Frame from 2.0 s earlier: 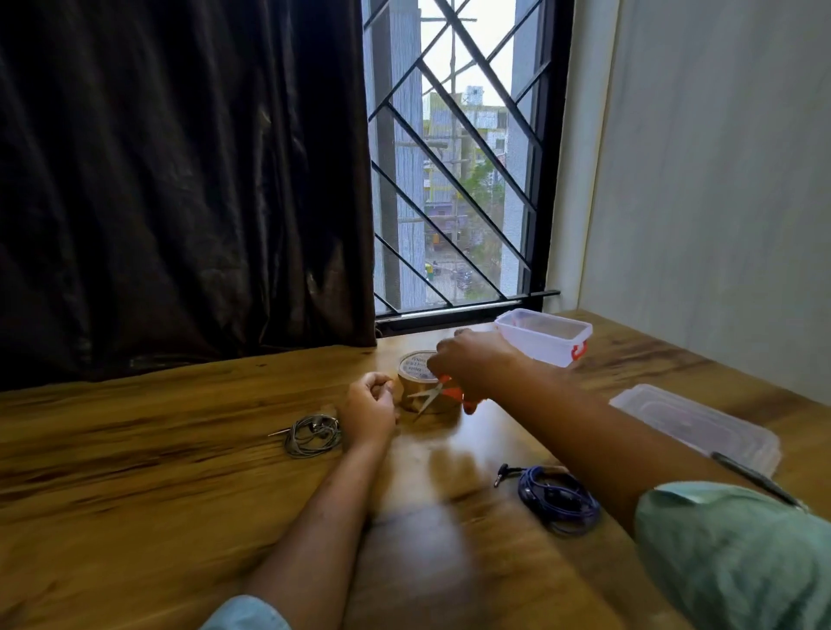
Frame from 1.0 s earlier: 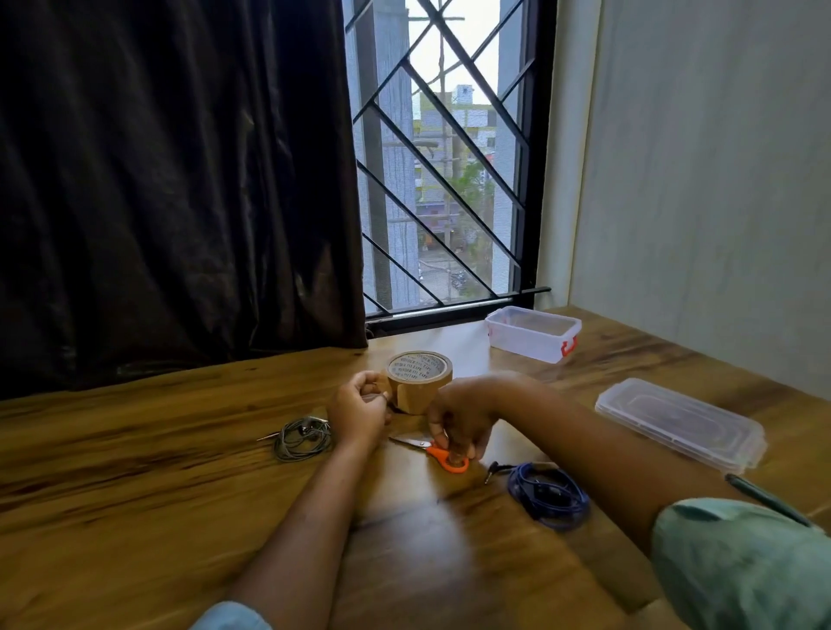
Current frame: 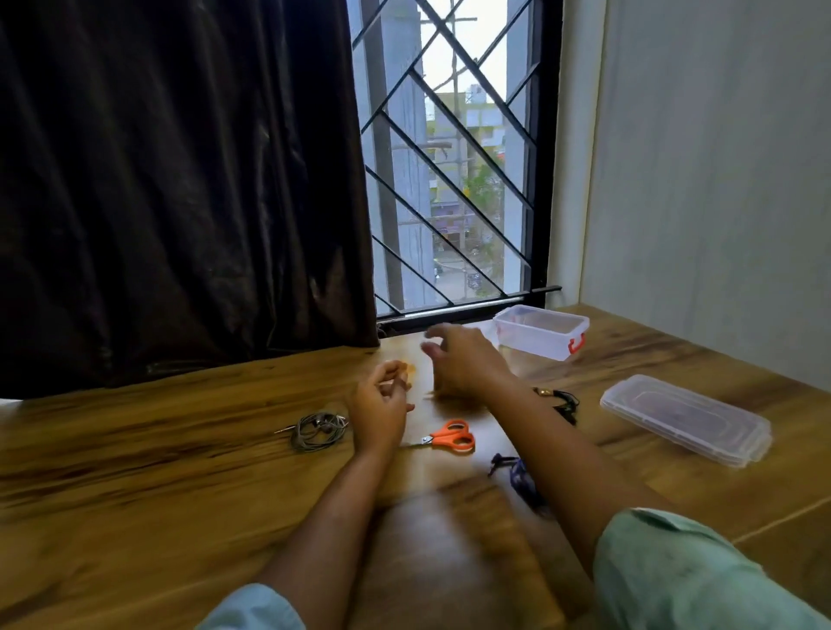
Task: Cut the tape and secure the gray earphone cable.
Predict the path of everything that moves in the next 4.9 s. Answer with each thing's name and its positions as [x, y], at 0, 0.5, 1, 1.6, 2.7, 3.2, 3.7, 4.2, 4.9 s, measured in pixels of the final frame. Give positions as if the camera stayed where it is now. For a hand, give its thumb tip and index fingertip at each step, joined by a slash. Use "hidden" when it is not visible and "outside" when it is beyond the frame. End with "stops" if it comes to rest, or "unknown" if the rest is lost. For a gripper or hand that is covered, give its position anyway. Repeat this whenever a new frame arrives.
small piece of brown tape: [406, 374] [317, 378] [338, 379] [321, 374] [324, 367] [336, 342] [329, 347] [328, 360] [341, 343]
gray coiled earphones: [318, 430] [318, 430] [318, 430] [317, 408] [305, 388] [316, 385] [311, 396] [312, 401] [310, 395]
left hand: [403, 372]/[405, 362] [311, 382]/[316, 376] [310, 408]/[295, 393] [311, 391]/[323, 393] [297, 381]/[314, 368] [300, 384]/[316, 379] [315, 385]/[311, 379] [301, 392]/[313, 376] [302, 376]/[318, 378]
right hand: [425, 346]/[427, 334] [319, 375]/[311, 370] [344, 366]/[336, 364] [318, 399]/[321, 364] [321, 379]/[323, 356] [334, 376]/[336, 330] [331, 385]/[328, 336] [341, 397]/[324, 349] [317, 380]/[345, 332]

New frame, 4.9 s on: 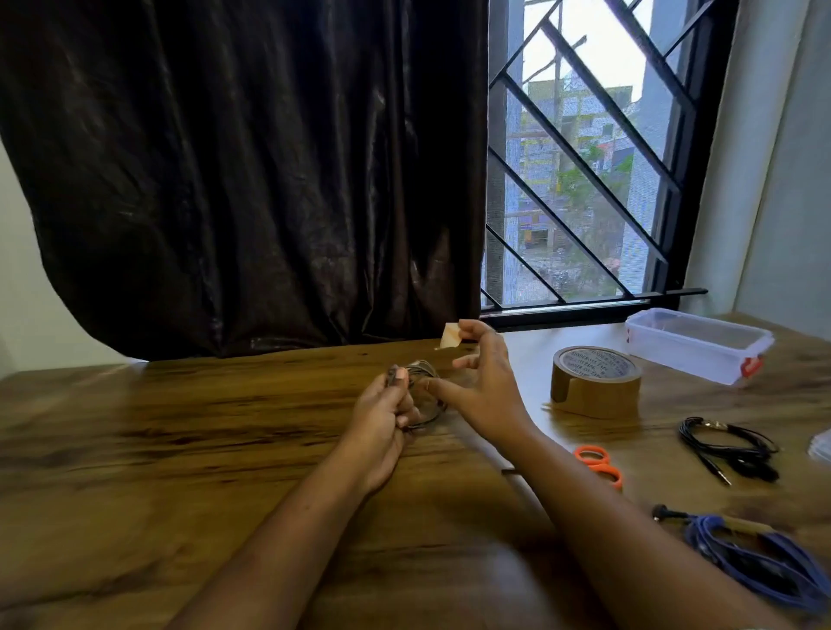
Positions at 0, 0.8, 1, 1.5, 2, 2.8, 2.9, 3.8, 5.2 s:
small piece of brown tape: [451, 336] [420, 364] [432, 361] [444, 360] [448, 361] hidden hidden hidden hidden
gray coiled earphones: [418, 394] [404, 378] [410, 378] [418, 381] [420, 382] [421, 381] [421, 382] [413, 386] [477, 438]
left hand: [405, 370]/[422, 374] [393, 360]/[396, 348] [403, 360]/[401, 346] [409, 365]/[410, 349] [411, 363]/[419, 352] [409, 365]/[418, 360] [411, 365]/[419, 359] [394, 368]/[393, 356] [473, 427]/[469, 414]
right hand: [422, 376]/[456, 323] [425, 372]/[427, 350] [430, 373]/[436, 349] [437, 369]/[448, 351] [440, 370]/[467, 327] [441, 369]/[434, 363] [445, 370]/[436, 364] [410, 395]/[416, 374] [498, 427]/[518, 419]

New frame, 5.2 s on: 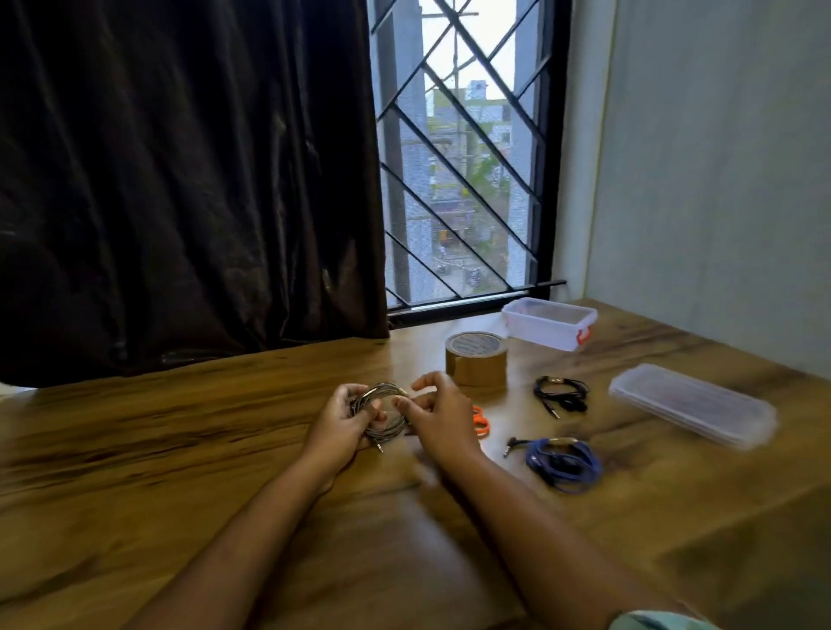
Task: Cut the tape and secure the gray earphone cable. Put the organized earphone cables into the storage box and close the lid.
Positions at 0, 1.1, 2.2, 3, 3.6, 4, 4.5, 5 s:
gray coiled earphones: [383, 412] [478, 474] [478, 474] [478, 474] [478, 474] [467, 473] [441, 456] [270, 362]
clear plastic box with red latches: [549, 323] [549, 323] [553, 321] [401, 334] [286, 474] stops
left hand: [379, 403]/[375, 393] [440, 438]/[459, 429] [516, 332]/[521, 324] [323, 316]/[342, 319] [209, 473]/[235, 475] [358, 445]/[367, 426] [428, 440]/[417, 433] [240, 343]/[247, 343]
right hand: [397, 400]/[411, 391] [541, 428]/[531, 432] [571, 350]/[566, 332] [460, 336]/[446, 325] [357, 461]/[331, 446] [482, 439]/[466, 419] [447, 426]/[439, 421] [267, 324]/[261, 323]

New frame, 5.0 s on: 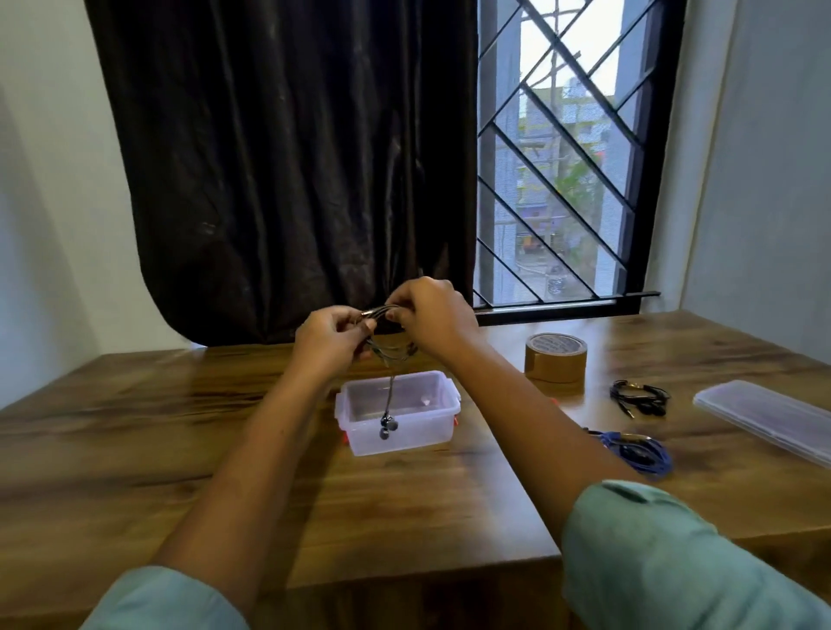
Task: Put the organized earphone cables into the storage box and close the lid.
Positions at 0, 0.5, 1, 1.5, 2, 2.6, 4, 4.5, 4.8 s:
gray coiled earphones: [388, 336] [408, 374] [417, 400] [421, 414] [413, 426] stops
blue coiled earphones: [636, 453] [636, 453] [636, 453] [636, 453] [636, 453] [636, 453] [632, 456] [537, 382] [414, 371]
left hand: [369, 319]/[373, 320] [393, 367]/[389, 360] [414, 410]/[402, 403] [439, 425]/[423, 404] [404, 429]/[412, 420] [446, 392]/[422, 414] [615, 438]/[600, 435] [508, 362]/[505, 369] [394, 355]/[389, 358]
right hand: [390, 306]/[385, 306] [418, 345]/[405, 346] [432, 380]/[424, 383] [428, 387]/[418, 394] [416, 399]/[415, 406] [431, 389]/[420, 391] [647, 439]/[639, 438] [544, 374]/[553, 369] [428, 367]/[439, 357]

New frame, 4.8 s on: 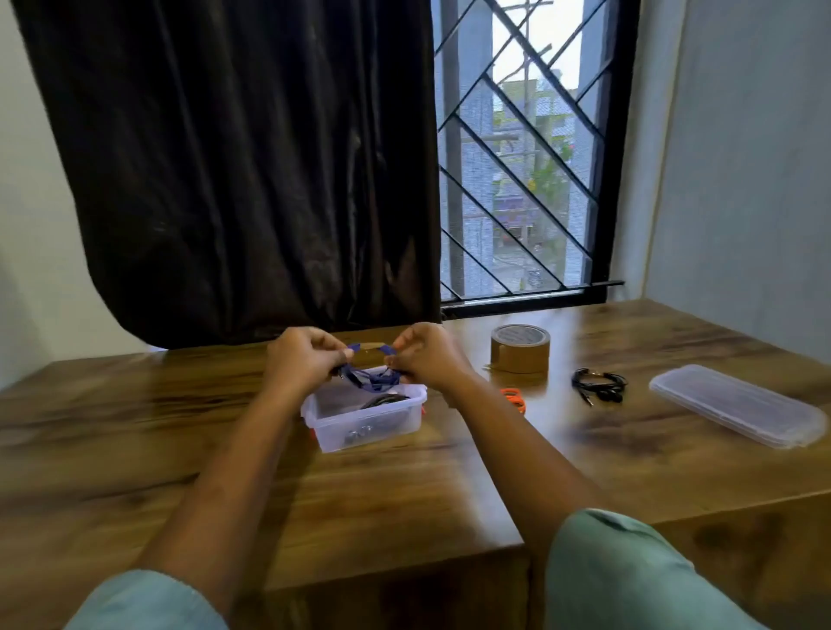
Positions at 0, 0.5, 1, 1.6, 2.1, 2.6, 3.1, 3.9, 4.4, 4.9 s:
blue coiled earphones: [370, 368] [353, 400] [364, 400] [376, 401] stops
black coiled earphones: [600, 386] [600, 386] [600, 386] [576, 403] [570, 417] [439, 344] [350, 382] [341, 393] [336, 399] [336, 399]
clear plastic lid: [738, 404] [738, 404] [738, 404] [738, 404] [738, 404] [738, 404] [738, 404] [738, 404] [721, 396] [660, 404]
left hand: [353, 352]/[347, 355] [330, 391]/[322, 381] [404, 360]/[404, 358] [560, 389]/[555, 388] [552, 409]/[548, 418] [423, 326]/[426, 336] [333, 379]/[321, 384] [374, 363]/[374, 365] [589, 402]/[593, 410] [619, 412]/[597, 380]
right hand: [387, 363]/[397, 353] [363, 394]/[370, 388] [439, 347]/[430, 348] [590, 385]/[595, 391] [574, 395]/[584, 386] [439, 344]/[440, 334] [366, 381]/[370, 366] [429, 353]/[424, 355] [672, 407]/[713, 386] [696, 426]/[683, 402]

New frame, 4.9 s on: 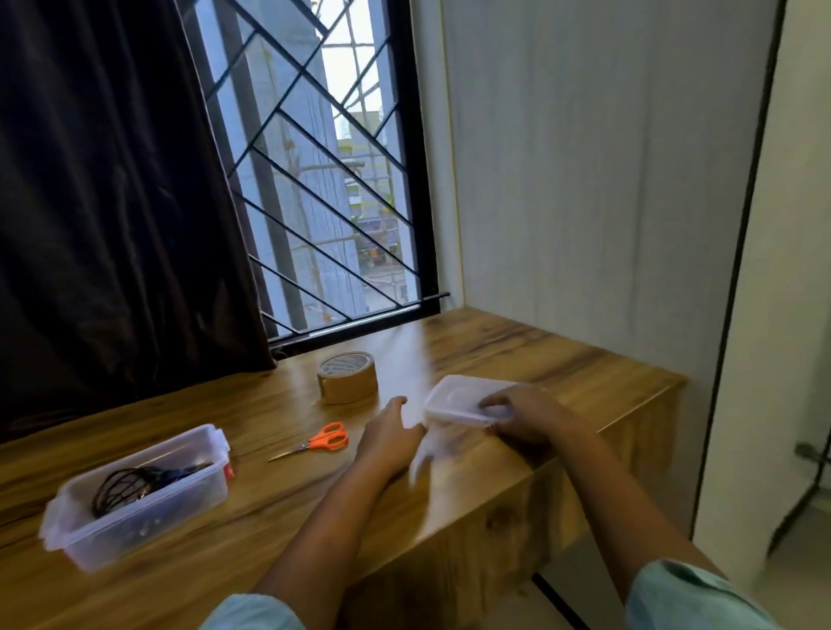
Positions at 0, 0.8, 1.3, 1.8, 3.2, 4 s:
clear plastic box with red latches: [139, 498] [139, 498] [139, 498] [143, 507] [152, 503] [210, 401]
clear plastic lid: [475, 400] [290, 400] [145, 478] [165, 468] [169, 465] [219, 391]
left hand: [426, 423]/[409, 395] [208, 423]/[195, 406] [42, 519]/[28, 514] [65, 506]/[58, 515] [72, 497]/[68, 513] [155, 394]/[155, 410]
right hand: [485, 419]/[477, 399] [342, 393]/[341, 360] [197, 440]/[207, 404] [207, 443]/[223, 428] [217, 431]/[227, 431] [251, 363]/[256, 374]

